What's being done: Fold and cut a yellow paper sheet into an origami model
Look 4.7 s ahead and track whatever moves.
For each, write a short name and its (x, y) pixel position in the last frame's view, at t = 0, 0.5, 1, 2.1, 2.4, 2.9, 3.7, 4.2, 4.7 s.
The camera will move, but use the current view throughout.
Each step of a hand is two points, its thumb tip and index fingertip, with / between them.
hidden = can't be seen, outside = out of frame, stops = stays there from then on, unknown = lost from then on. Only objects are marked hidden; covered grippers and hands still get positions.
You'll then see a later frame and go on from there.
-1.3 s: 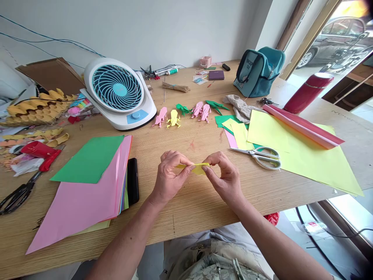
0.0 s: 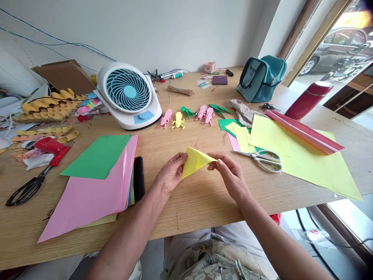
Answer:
folded yellow origami paper: (196, 161) (206, 162) (208, 165) (205, 171) (204, 171) (199, 172) (199, 168) (197, 163) (197, 163)
left hand: (189, 154)/(186, 157) (195, 161)/(192, 163) (201, 163)/(197, 164) (200, 173)/(195, 175) (201, 174)/(195, 174) (204, 179)/(197, 177) (203, 176)/(198, 172) (201, 173)/(197, 167) (201, 172)/(198, 168)
right hand: (217, 161)/(208, 155) (193, 167)/(194, 165) (198, 169)/(199, 173) (197, 177)/(202, 180) (197, 177)/(202, 181) (198, 181)/(201, 183) (197, 179)/(202, 181) (201, 171)/(204, 179) (202, 170)/(205, 178)

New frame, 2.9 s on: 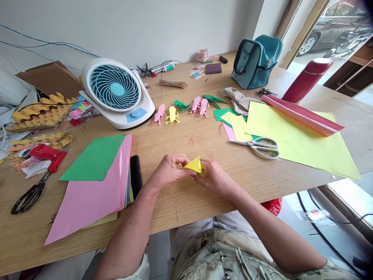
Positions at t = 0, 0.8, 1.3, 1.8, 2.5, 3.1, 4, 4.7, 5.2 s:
folded yellow origami paper: (195, 166) (194, 162) (191, 157) stops
left hand: (199, 173)/(193, 171) (198, 169)/(194, 166) (195, 166)/(192, 161) (196, 165)/(193, 162) (195, 166)/(193, 156) (196, 163)/(196, 149) (195, 161)/(196, 147) (195, 162)/(192, 156) (193, 158)/(191, 154)
right hand: (195, 175)/(198, 177) (194, 172)/(199, 175) (196, 165)/(200, 173) stops

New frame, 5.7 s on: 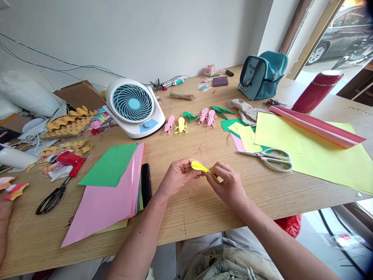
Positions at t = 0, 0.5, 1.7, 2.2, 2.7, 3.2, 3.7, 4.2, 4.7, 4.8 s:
folded yellow origami paper: (200, 168) (201, 168) (200, 168) (199, 169) (199, 171) (199, 172) (199, 172) (211, 168) (221, 187) (221, 188)
left hand: (205, 172)/(202, 168) (203, 168)/(202, 169) (197, 162)/(195, 161) (196, 161)/(195, 161) (194, 160)/(195, 162) (194, 160)/(193, 162) (192, 159)/(191, 159) (207, 173)/(204, 171) (210, 183)/(212, 182) (210, 183)/(213, 182)
right hand: (207, 173)/(210, 180) (206, 173)/(212, 183) (205, 174)/(211, 184) (206, 175)/(212, 184) (205, 174)/(211, 184) (205, 174)/(210, 184) (205, 174)/(209, 184) (214, 172)/(220, 182) (239, 179)/(236, 176) (239, 184)/(232, 179)

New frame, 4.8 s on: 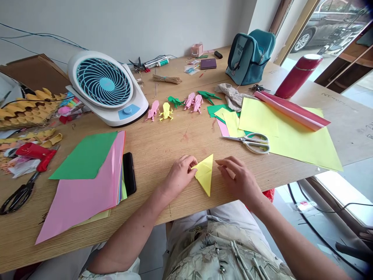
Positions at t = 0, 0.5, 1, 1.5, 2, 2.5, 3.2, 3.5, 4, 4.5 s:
folded yellow origami paper: (205, 173) (207, 171) (205, 173) (204, 171) (203, 175) (200, 175) (206, 172) (207, 168) (214, 165) (203, 173)
left hand: (194, 169)/(197, 168) (204, 184)/(206, 176) (198, 184)/(205, 177) (209, 196)/(204, 178) (201, 193)/(203, 183) (194, 192)/(199, 187) (199, 181)/(205, 167) (196, 182)/(201, 166) (195, 186)/(201, 168) (201, 185)/(202, 166)
right hand: (221, 167)/(215, 164) (216, 175)/(210, 172) (208, 189)/(205, 184) (205, 187)/(203, 182) (210, 182)/(205, 174) (209, 183)/(201, 176) (208, 183)/(200, 177) (193, 190)/(198, 172) (191, 190)/(195, 164) (206, 182)/(209, 159)

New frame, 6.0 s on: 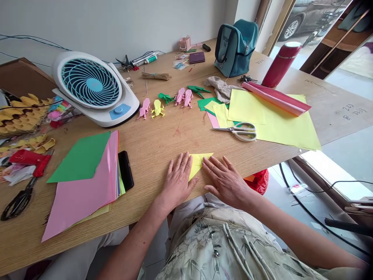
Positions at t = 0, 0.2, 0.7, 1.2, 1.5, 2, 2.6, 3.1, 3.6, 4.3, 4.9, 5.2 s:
folded yellow origami paper: (197, 163) (197, 163) (196, 165) (190, 165) (190, 164) (187, 167) (193, 171) (215, 170) (204, 178) (200, 183) (173, 138) (175, 149)
left hand: (197, 177)/(192, 157) (198, 177)/(193, 157) (183, 169)/(180, 151) (192, 190)/(189, 163) (178, 171)/(184, 167) (177, 157)/(178, 159) (180, 165)/(181, 156) (197, 185)/(197, 164) (205, 193)/(201, 168) (209, 197)/(204, 173) (171, 129)/(166, 143) (174, 139)/(166, 151)
right hand: (204, 188)/(202, 164) (206, 182)/(202, 161) (213, 177)/(204, 166) (201, 169)/(197, 164) (204, 165)/(203, 167) (202, 168)/(196, 162) (211, 175)/(207, 161) (193, 200)/(192, 171) (209, 200)/(210, 169) (211, 196)/(200, 191) (180, 127)/(184, 132) (176, 139)/(182, 144)

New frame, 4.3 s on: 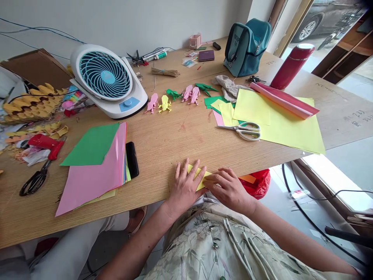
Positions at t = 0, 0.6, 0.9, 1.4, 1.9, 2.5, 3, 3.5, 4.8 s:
folded yellow origami paper: (201, 177) (179, 131) (180, 142) (182, 146) (182, 143) (185, 135) (187, 137) (185, 135) (180, 130)
left hand: (209, 190)/(205, 168) (177, 122)/(172, 136) (180, 133)/(171, 144) (180, 132)/(175, 143) (180, 131)/(178, 142) (183, 136)/(183, 142) (180, 133)/(181, 142) (178, 132)/(178, 143) (170, 128)/(170, 137)
right hand: (211, 189)/(201, 184) (186, 120)/(190, 126) (181, 132)/(187, 138) (182, 137)/(189, 142) (184, 140)/(193, 143) (185, 135)/(198, 139) (187, 141)/(194, 144) (184, 143)/(188, 144) (191, 136)/(199, 148)

